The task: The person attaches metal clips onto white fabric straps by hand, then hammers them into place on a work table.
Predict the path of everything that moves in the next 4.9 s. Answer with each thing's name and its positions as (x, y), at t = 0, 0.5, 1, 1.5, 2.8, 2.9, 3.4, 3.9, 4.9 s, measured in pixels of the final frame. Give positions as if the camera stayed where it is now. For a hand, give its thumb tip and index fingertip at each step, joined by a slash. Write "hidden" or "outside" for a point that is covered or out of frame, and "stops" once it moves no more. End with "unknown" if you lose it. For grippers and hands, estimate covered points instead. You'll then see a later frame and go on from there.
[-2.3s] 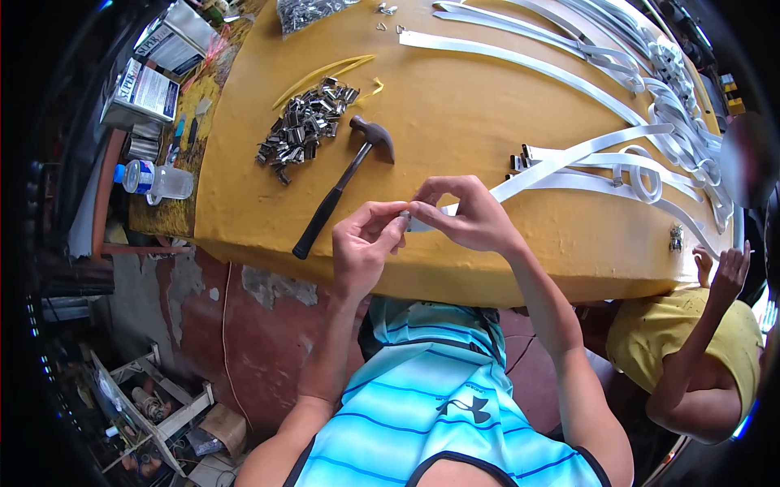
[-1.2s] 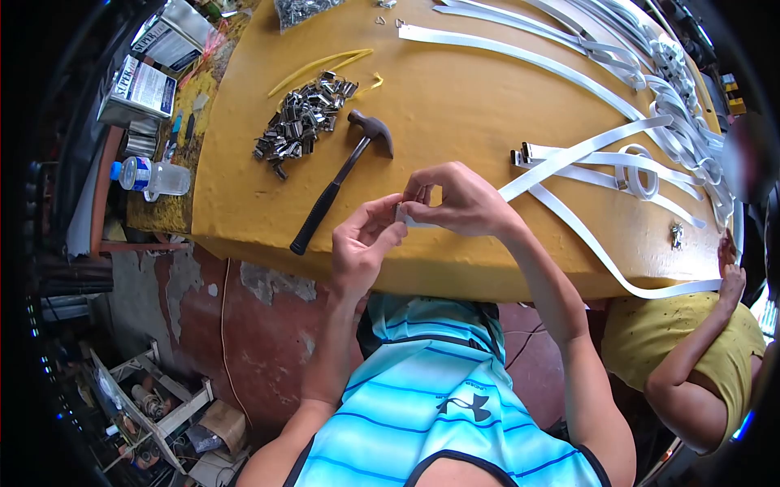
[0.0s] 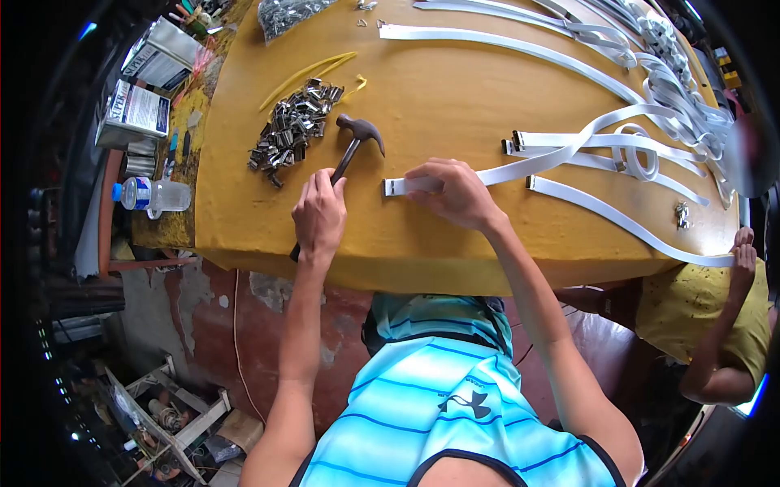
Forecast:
claw hammer with black handle: (334, 179) (363, 226) (353, 216) (363, 228) (314, 189) stops
white fabric strap: (545, 161) (538, 171) (540, 168) (544, 167) (555, 140) (553, 130) (530, 121) (609, 138) (588, 128)
white fabric strap: (536, 50) (536, 50) (536, 50) (536, 50) (536, 50) (536, 50) (536, 50) (536, 50) (568, 64)
small metal clip: (389, 187) (395, 186) (388, 188) hidden hidden hidden hidden hidden (512, 127)
left hand: (341, 182)/(331, 171) (357, 237)/(362, 201) (350, 225)/(352, 189) (360, 238)/(365, 205) (411, 162)/(409, 159) (401, 143)/(400, 140) (272, 184)/(277, 182) (522, 119)/(521, 117) (437, 43)/(435, 31)
right hand: (414, 193)/(411, 177) (414, 193)/(412, 174) (415, 194)/(415, 177) (414, 195)/(413, 177) (486, 141)/(492, 145) (505, 127)/(517, 136) (639, 117)/(627, 95) (700, 145)/(715, 113) (626, 191)/(628, 188)

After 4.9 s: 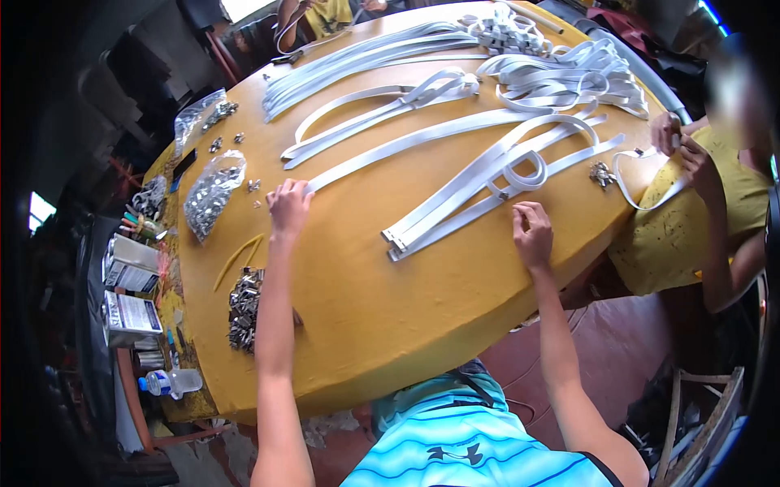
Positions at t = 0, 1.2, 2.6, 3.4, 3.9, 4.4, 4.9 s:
white fabric strap: (420, 135) (392, 221) (394, 219) (387, 227) (393, 224) (393, 226) (391, 235)
small metal clip: hidden hidden (298, 377) (304, 365) (320, 358) (318, 357) (312, 358)
left hand: (310, 197)/(304, 187) (259, 327)/(256, 322) (296, 375)/(292, 368) (298, 366)/(297, 358) (313, 360)/(312, 350) stops
right hand: (516, 212)/(517, 208) (513, 222)/(510, 215) (311, 336)/(299, 331) (311, 350)/(309, 344) (320, 357)/(321, 348) stops

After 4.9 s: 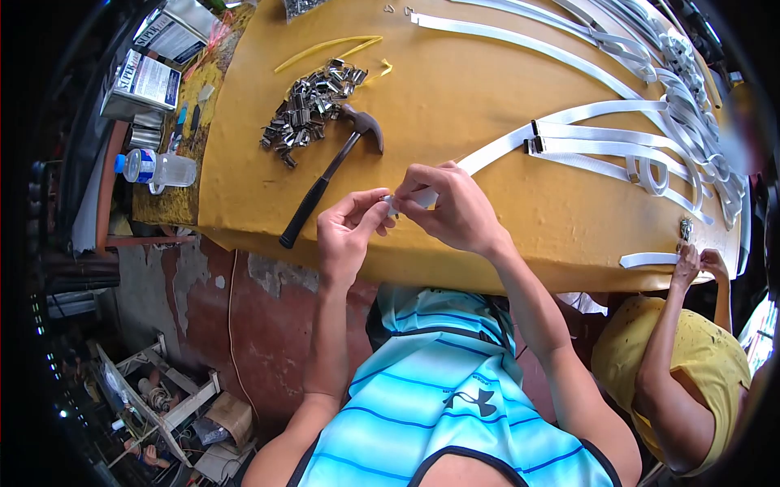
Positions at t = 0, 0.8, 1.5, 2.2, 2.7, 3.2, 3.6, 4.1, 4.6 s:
left hand: (384, 205)/(386, 192) (385, 210)/(385, 193) (386, 208)/(385, 197) (388, 208)/(386, 198) (392, 208)/(394, 199) (399, 209)/(400, 197) (399, 213)/(400, 201) (404, 210)/(396, 183) (396, 200)/(390, 182)
right hand: (402, 203)/(412, 198) (400, 204)/(405, 200) (405, 220)/(396, 197) (401, 221)/(399, 202) (408, 220)/(401, 212) (413, 197)/(415, 198) (409, 209)/(414, 203) (405, 192)/(411, 190) (408, 200)/(408, 185)

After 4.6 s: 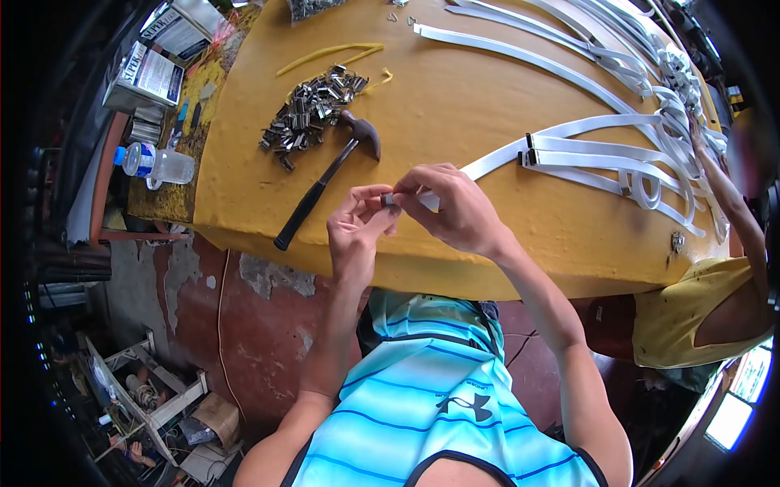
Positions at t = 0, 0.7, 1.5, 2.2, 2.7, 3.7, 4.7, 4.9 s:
claw hammer with black handle: (327, 177) (327, 176) (361, 220) (318, 187) stops
white fabric strap: (530, 141) (538, 147) (546, 149) (561, 142) (627, 126) (708, 168) hidden hidden
white fabric strap: (555, 67) (555, 67) (555, 67) (555, 67) (555, 67) (555, 67) (558, 110) (554, 125)
small metal clip: (388, 200) (391, 189) (395, 190) (370, 199) hidden hidden hidden hidden
left hand: (392, 207)/(387, 188) (333, 178)/(325, 167) (351, 231)/(366, 196) (373, 201)/(371, 181) (270, 219)/(273, 216) (529, 112)/(525, 110) (380, 134)/(378, 118) (383, 200)/(378, 183)
right hand: (403, 207)/(404, 193) (427, 193)/(418, 179) (426, 192)/(419, 177) (415, 193)/(406, 172) (666, 114)/(659, 85) (616, 431)/(604, 415) (596, 234)/(600, 217) (497, 223)/(495, 212)

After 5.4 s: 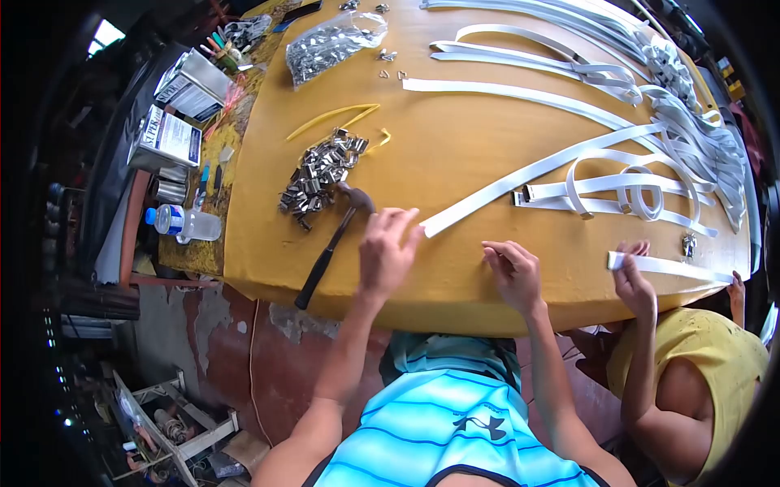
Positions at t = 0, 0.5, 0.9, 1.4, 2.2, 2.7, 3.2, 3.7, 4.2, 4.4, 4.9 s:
white fabric strap: (548, 163) (548, 163) (548, 163) (548, 163) (548, 163) (553, 161) (544, 180) (542, 183) stops
small metal clip: hidden hidden (295, 200) (424, 249) (436, 274) (391, 266) (413, 263) (417, 263) (414, 260) stops
left hand: (414, 224)/(407, 211) (312, 212)/(306, 201) (298, 201)/(296, 199) (417, 236)/(421, 242) (432, 274)/(428, 262) (385, 264)/(386, 250) (408, 259)/(410, 245) stops
right hand: (486, 250)/(486, 248) (487, 251)/(486, 250) (487, 250)/(485, 248) (434, 249)/(430, 238) (443, 271)/(438, 263) (438, 233)/(437, 228) (431, 262)/(433, 249) (426, 261)/(430, 251) (424, 257)/(430, 251) stops

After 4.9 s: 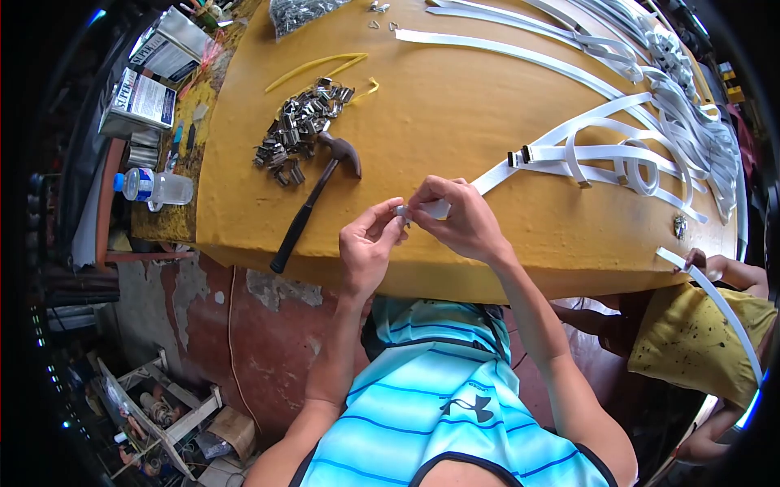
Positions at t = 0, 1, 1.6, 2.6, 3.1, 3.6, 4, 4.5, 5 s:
right hand: (412, 212)/(417, 207) (408, 234)/(400, 213) (406, 227)/(399, 211) (408, 203)/(415, 203) (402, 205)/(411, 208) (403, 202)/(409, 204) (399, 198)/(407, 199) (401, 201)/(409, 199) (403, 204)/(411, 203)

